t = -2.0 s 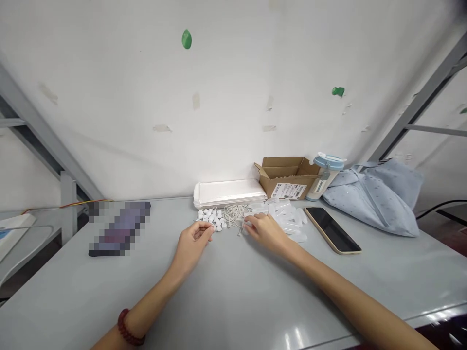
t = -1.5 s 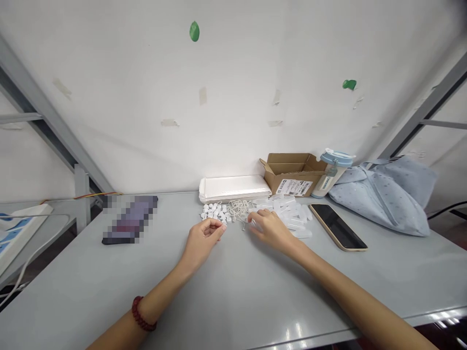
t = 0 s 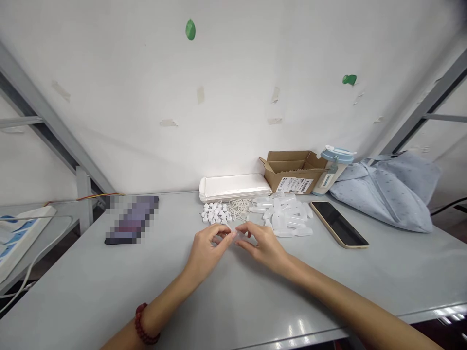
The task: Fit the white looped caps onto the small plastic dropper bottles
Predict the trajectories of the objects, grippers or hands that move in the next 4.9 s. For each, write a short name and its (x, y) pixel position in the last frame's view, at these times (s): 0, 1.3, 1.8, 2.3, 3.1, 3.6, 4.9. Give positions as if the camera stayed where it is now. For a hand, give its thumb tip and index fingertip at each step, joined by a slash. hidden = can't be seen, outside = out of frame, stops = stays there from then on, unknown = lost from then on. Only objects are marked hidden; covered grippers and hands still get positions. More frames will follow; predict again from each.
small translucent dropper bottle: (234, 237) (212, 246) (202, 249) (202, 249) (201, 250) (202, 249) hidden
small translucent dropper bottle: (269, 226) (269, 226) (269, 226) (269, 226) hidden hidden (265, 235)
left hand: (235, 233)/(235, 236) (211, 255)/(217, 236) (201, 262)/(207, 244) (198, 264)/(207, 245) (202, 263)/(210, 244) (205, 259)/(211, 243) (236, 218)/(237, 220)
right hand: (237, 241)/(235, 234) (230, 256)/(225, 256) unknown

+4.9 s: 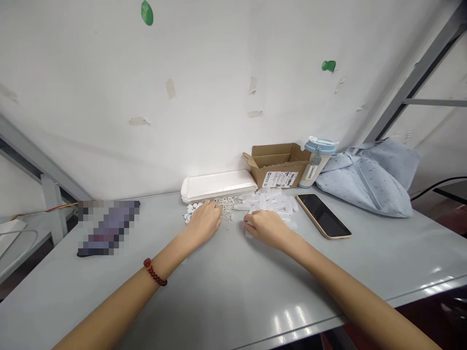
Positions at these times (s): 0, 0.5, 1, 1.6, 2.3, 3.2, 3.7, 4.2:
small translucent dropper bottle: (249, 232) (243, 234) (227, 233) (215, 241) (218, 239) (217, 237) (214, 235) (214, 241)
white looped cap: hidden (223, 209) (216, 218) (213, 234) (219, 229) (213, 228) (224, 227) hidden
left hand: (219, 217)/(221, 220) (226, 209)/(225, 210) (217, 214)/(220, 223) (218, 228)/(223, 229) (219, 231)/(230, 231) (220, 234)/(228, 229) (218, 240)/(223, 225) (216, 244)/(223, 226)
right hand: (247, 224)/(251, 230) (241, 228)/(246, 233) (229, 235)/(230, 228) (223, 246)/(222, 223) (224, 245)/(216, 228) (224, 244)/(220, 225) (224, 236)/(223, 227) (222, 236)/(221, 229)

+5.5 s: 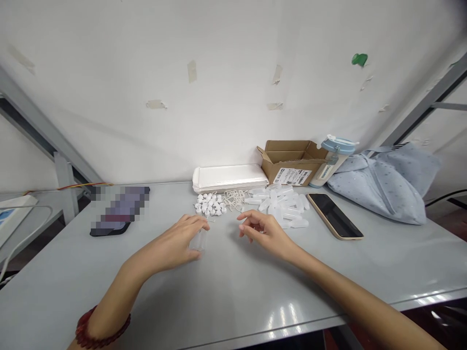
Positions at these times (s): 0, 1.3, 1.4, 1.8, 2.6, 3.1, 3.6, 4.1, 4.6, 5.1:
small translucent dropper bottle: hidden hidden hidden hidden (254, 203) (240, 209) (238, 215) (239, 220) (242, 211) (237, 218)
white looped cap: hidden hidden hidden hidden (224, 197) (232, 206) (237, 206) (239, 206) (241, 205) (233, 210)
left hand: (196, 252)/(208, 234) (205, 244)/(213, 225) (210, 233)/(215, 220) (237, 223)/(246, 216) (225, 199)/(229, 184) (228, 221)/(235, 203) (231, 224)/(240, 205) (231, 228)/(242, 208) (234, 248)/(250, 222) (232, 228)/(238, 211)
right hand: (241, 226)/(238, 223) (255, 209)/(251, 204) (259, 205)/(253, 201) (261, 207)/(248, 202) (260, 208)/(250, 206) (244, 212)/(252, 215) (241, 220)/(248, 216) (243, 219)/(235, 203) (244, 215)/(239, 205) (241, 220)/(237, 215)

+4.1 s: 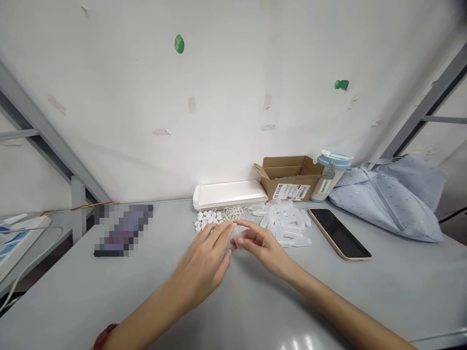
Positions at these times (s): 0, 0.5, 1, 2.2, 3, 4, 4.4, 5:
small translucent dropper bottle: (191, 257) (191, 257) hidden hidden (179, 262) (186, 260) (185, 260) (169, 258)
small translucent dropper bottle: (235, 239) (238, 230) (233, 238) (207, 258) stops
left hand: (227, 248)/(238, 227) (230, 269)/(245, 242) (229, 248)/(233, 230) (202, 269)/(215, 248) (196, 278)/(204, 245) (200, 283)/(203, 245) (200, 282)/(203, 245) (182, 279)/(189, 240)
right hand: (238, 239)/(231, 222) (239, 234)/(236, 223) (235, 240)/(233, 234) (229, 249)/(227, 248) (212, 277)/(208, 246) (212, 280)/(205, 246) (207, 285)/(203, 245) (209, 282)/(205, 247)

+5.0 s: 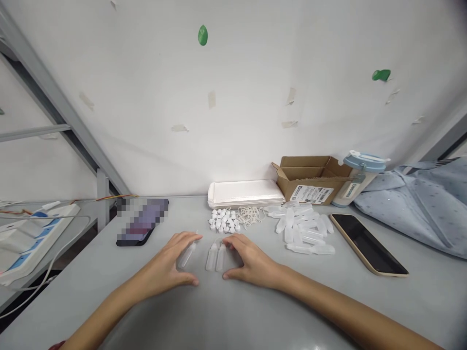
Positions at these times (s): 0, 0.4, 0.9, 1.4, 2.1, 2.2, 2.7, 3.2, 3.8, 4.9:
small translucent dropper bottle: (187, 256) (178, 258) (180, 261) (201, 257) stops
left hand: (198, 277)/(204, 238) (188, 268)/(194, 245) (178, 273)/(190, 246) (201, 267)/(210, 244) (208, 273)/(216, 246) (210, 272)/(217, 246) (208, 272)/(214, 245) (208, 274)/(214, 245) (210, 251)/(210, 225) (242, 208)/(243, 213)
right hand: (224, 283)/(220, 246) (224, 283)/(222, 247) (223, 282)/(220, 248) (224, 278)/(221, 247) (224, 279)/(220, 247) (224, 279)/(220, 247) (225, 279)/(218, 247) (225, 279)/(218, 247) (230, 279)/(223, 249) (287, 221)/(281, 218)

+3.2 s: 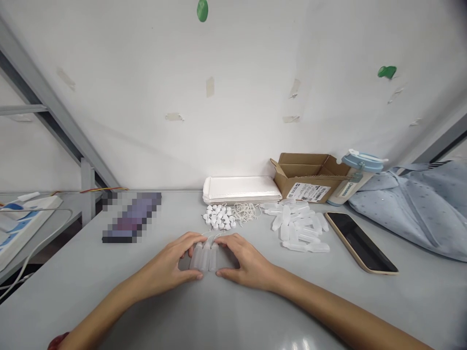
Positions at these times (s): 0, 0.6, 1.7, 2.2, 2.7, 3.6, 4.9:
small translucent dropper bottle: hidden (277, 223) (277, 223) (277, 223) (277, 223) (278, 223) (248, 255)
white looped cap: hidden hidden hidden hidden (236, 201) (237, 188) (244, 247)
left hand: (202, 272)/(208, 242) (204, 248)/(205, 221) (239, 204)/(240, 209) (236, 206)/(237, 205) (237, 205)/(238, 203) (239, 186)/(235, 184) (235, 258)/(250, 257)
right hand: (219, 276)/(213, 244) (224, 277)/(218, 246) (284, 219)/(277, 215) (300, 222)/(278, 212) (300, 221)/(280, 213) (280, 221)/(274, 213) (251, 265)/(241, 233)

